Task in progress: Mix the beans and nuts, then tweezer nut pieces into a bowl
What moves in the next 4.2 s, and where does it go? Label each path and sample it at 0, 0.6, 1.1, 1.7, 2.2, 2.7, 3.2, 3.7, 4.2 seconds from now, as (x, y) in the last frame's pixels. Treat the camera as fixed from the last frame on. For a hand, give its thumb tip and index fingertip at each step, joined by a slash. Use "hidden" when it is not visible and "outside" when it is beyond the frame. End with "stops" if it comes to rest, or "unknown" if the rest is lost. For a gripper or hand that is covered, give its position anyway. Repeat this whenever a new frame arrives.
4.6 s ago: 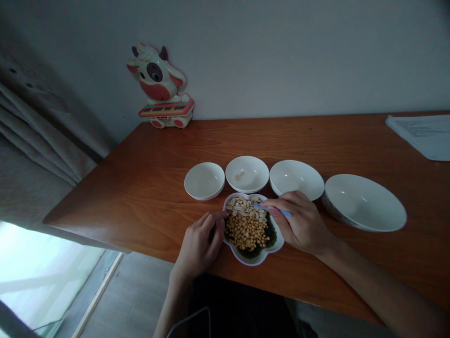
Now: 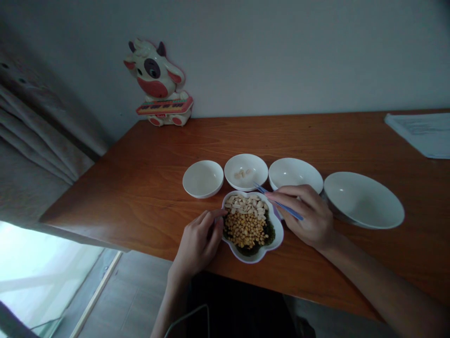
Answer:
blue tweezers: (280, 204) (282, 203) (276, 207) (254, 202) (255, 214) (251, 219) (250, 224) (251, 224) (256, 220)
right hand: (276, 203)/(269, 197) (275, 204)/(272, 197) (270, 208)/(263, 203) (247, 203)/(243, 203) (253, 215)/(242, 210) (251, 220)/(242, 214) (251, 225)/(240, 219) (253, 224)/(239, 219) (256, 218)/(242, 212)

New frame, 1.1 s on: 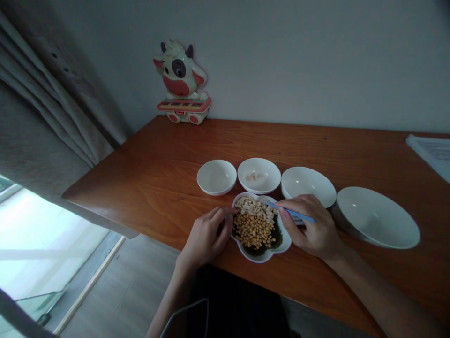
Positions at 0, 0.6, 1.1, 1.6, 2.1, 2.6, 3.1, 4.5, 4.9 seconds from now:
blue tweezers: (288, 211) (267, 203) (267, 215) (262, 219) (261, 224) (261, 224) (267, 221) (279, 207) (281, 207)
right hand: (281, 211)/(276, 205) (260, 204)/(257, 203) (264, 216)/(255, 210) (261, 221)/(254, 213) (261, 225)/(251, 218) (263, 225)/(250, 218) (266, 219)/(255, 211) (276, 204)/(266, 194) (277, 204)/(267, 194)

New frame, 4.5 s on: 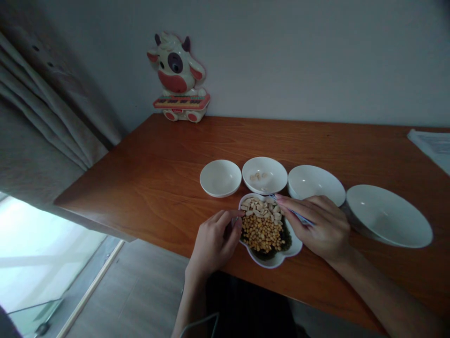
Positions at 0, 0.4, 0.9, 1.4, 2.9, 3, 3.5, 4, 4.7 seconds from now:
blue tweezers: (290, 209) (293, 210) (288, 217) (283, 229) (306, 205) (306, 204) (303, 204) (279, 222) (279, 219)
left hand: (239, 222)/(245, 217) (238, 226)/(243, 216) (238, 225)/(242, 216) (238, 226)/(243, 217) (239, 225)/(243, 217) (239, 225)/(243, 217) (238, 226)/(240, 205) stops
right hand: (286, 206)/(277, 197) (286, 206)/(278, 197) (281, 212)/(273, 207) (277, 226)/(272, 224) (295, 201)/(290, 195) (296, 201)/(290, 193) (293, 201)/(287, 192) (273, 223)/(266, 217) (275, 220)/(267, 215)

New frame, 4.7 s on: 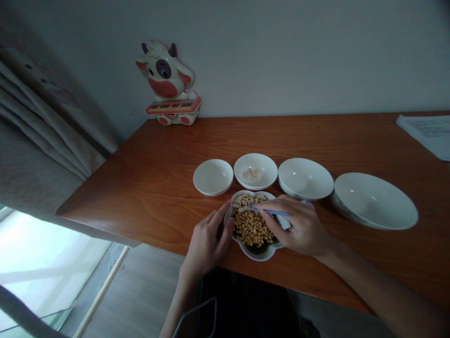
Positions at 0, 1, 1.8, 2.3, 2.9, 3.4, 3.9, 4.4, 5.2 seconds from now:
blue tweezers: (268, 211) (281, 206) (281, 193) (283, 199) (267, 218) (264, 218) (268, 215) (284, 200) (284, 195)
right hand: (265, 213)/(257, 208) (275, 204)/(267, 199) (275, 195)/(269, 187) (274, 200)/(268, 192) (263, 219)/(252, 213) (262, 220)/(250, 213) (265, 215)/(254, 209) (277, 197)/(271, 191) (277, 194)/(273, 188)

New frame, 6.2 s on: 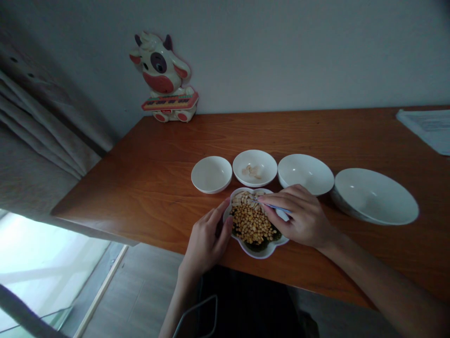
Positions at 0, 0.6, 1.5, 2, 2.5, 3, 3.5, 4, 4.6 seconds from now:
blue tweezers: (271, 206) (272, 203) (285, 194) (285, 192) (285, 191) (284, 191) (283, 191) (283, 196) (275, 200)
right hand: (267, 206)/(260, 201) (268, 206)/(259, 199) (279, 193)/(269, 186) (278, 192)/(271, 185) (277, 193)/(270, 186) (276, 193)/(270, 185) (275, 194)/(269, 184) (275, 197)/(268, 189) (270, 202)/(264, 198)

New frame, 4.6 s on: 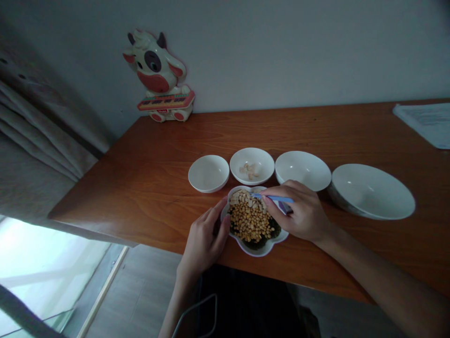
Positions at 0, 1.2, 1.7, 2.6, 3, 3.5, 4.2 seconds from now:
blue tweezers: (272, 197) (271, 196) (269, 196) (283, 190) (282, 190) (285, 200) (273, 203)
pale nut piece: hidden hidden (250, 195) (253, 178) hidden hidden hidden
right hand: (267, 200)/(261, 196) (265, 199)/(256, 192) (264, 199)/(258, 194) (275, 191)/(268, 183) (273, 192)/(266, 183) (273, 201)/(267, 196) (266, 205)/(260, 200)

